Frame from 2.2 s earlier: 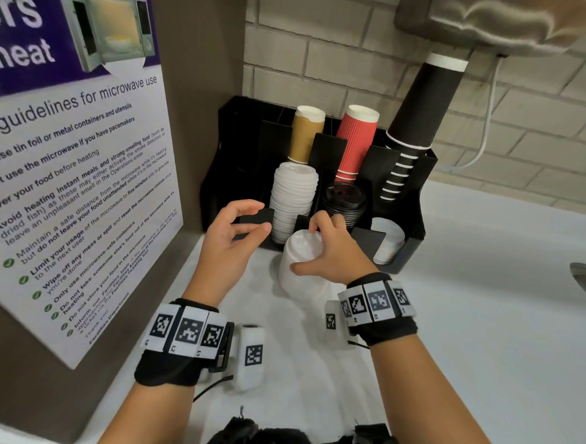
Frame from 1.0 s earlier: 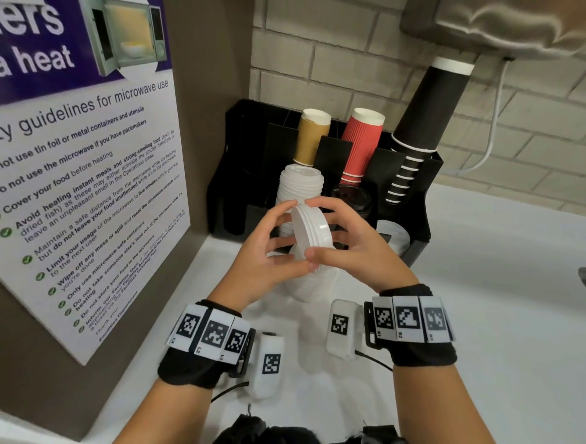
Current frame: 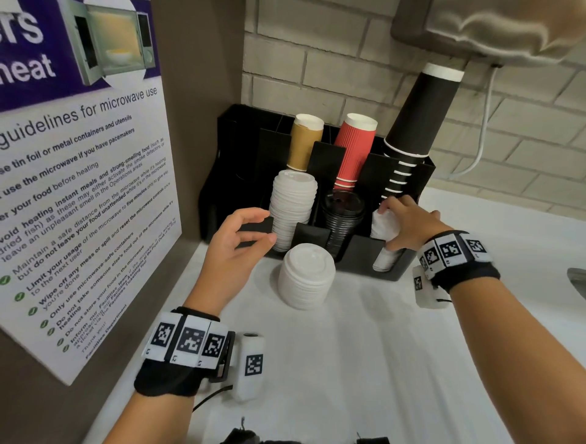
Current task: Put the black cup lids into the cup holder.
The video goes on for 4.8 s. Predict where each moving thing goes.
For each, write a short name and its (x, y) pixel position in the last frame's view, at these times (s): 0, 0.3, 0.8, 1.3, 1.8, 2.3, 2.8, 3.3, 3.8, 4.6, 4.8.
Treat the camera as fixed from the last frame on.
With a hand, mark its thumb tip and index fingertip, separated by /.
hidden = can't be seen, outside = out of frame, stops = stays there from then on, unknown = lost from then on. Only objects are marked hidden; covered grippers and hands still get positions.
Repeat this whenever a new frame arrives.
small stack of white cup lids: (385, 225) (382, 235) (388, 237) (388, 237) (388, 237) (388, 237) (388, 237) hidden hidden hidden hidden
small stack of white cup lids: (309, 265) (309, 265) (304, 263) (302, 259) (297, 242) (301, 248) (394, 197) (388, 221) (384, 227) (390, 229) (390, 229)
small stack of white cup lids: hidden hidden hidden hidden (308, 269) (308, 269) (308, 269) (308, 269) (308, 269) (296, 269) (296, 272)
left hand: (272, 235)/(270, 213) (271, 237)/(269, 214) (265, 237)/(263, 217) (263, 235)/(261, 215) (308, 279)/(290, 207) (310, 286)/(297, 210) (273, 244)/(258, 199) (274, 244)/(271, 218) (274, 245)/(272, 220) (269, 244)/(267, 221) (269, 244)/(267, 220)
right hand: (389, 248)/(383, 211) (385, 258)/(379, 226) (297, 277)/(308, 253) (295, 284)/(309, 250) (291, 261)/(298, 212) (295, 273)/(301, 218) (375, 216)/(398, 174) (389, 245)/(388, 206) (386, 250)/(384, 227) (290, 295)/(289, 247) (291, 302)/(291, 256)

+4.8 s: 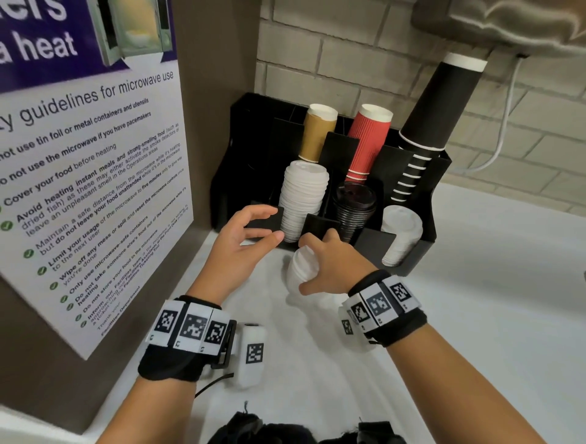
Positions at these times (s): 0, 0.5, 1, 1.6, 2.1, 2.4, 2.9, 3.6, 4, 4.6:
small stack of white cup lids: (305, 263) (317, 244) (316, 230) (318, 235) (421, 190) (406, 207) (404, 206) (401, 208) (400, 205) (396, 211)
left hand: (280, 233)/(278, 209) (285, 235)/(278, 207) (319, 268)/(302, 201) (329, 276)/(310, 200) (287, 235)/(284, 201) (288, 235)/(285, 206) stops
right hand: (299, 292)/(300, 247) (307, 269)/(311, 228) (308, 245)/(312, 203) (307, 257)/(317, 209) (404, 204)/(425, 168) (398, 228)/(403, 190) (396, 227)/(394, 188) (394, 230)/(386, 195) (388, 221)/(385, 197) (385, 228)/(387, 194)

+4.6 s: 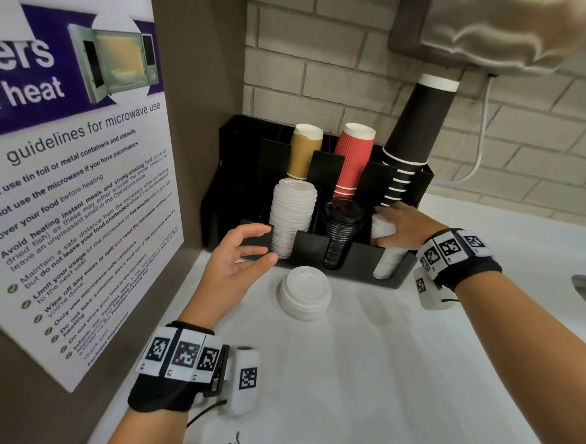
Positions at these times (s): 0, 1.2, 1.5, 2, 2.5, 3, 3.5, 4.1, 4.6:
small stack of white cup lids: (305, 288) (305, 288) (303, 297) (299, 284) (299, 266) (308, 266) (411, 199) (385, 223) (385, 226)
left hand: (273, 254)/(271, 229) (274, 254)/(271, 229) (276, 256)/(274, 234) (270, 253)/(267, 231) (308, 294)/(292, 223) (316, 297)/(300, 224) (284, 255)/(279, 227) (280, 255)/(278, 232) (283, 257)/(281, 234)
right hand: (374, 242)/(375, 208) (377, 242)/(378, 220) (301, 318)/(295, 270) (297, 307)/(291, 264) (299, 275)/(303, 227) (300, 281)/(306, 233) (395, 210)/(406, 179) (376, 233)/(376, 205) (379, 238)/(379, 204)

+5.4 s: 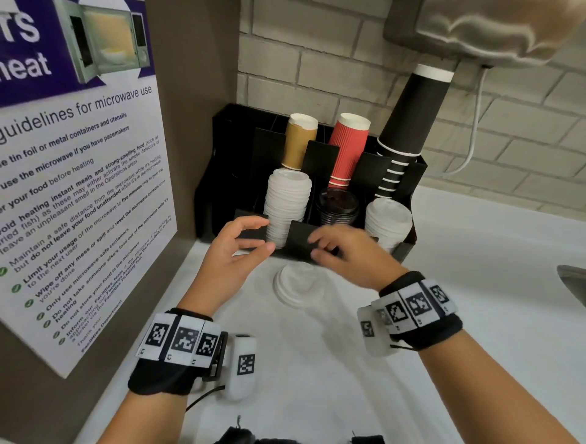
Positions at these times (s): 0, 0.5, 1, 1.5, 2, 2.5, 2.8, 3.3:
small stack of white cup lids: (299, 285) (287, 280) (295, 234) (298, 238) (413, 178) (384, 205) stops
left hand: (272, 244)/(270, 221) (268, 242)/(266, 220) (302, 279)/(289, 209) (307, 282)/(292, 209) (278, 244)/(272, 213) (276, 247)/(274, 221) stops
right hand: (315, 249)/(312, 232) (285, 305)/(280, 265) (291, 264)/(294, 211) (290, 268)/(295, 215) (392, 192)/(406, 161) (371, 213)/(375, 190) (371, 215)/(374, 193) (369, 221)/(373, 194)

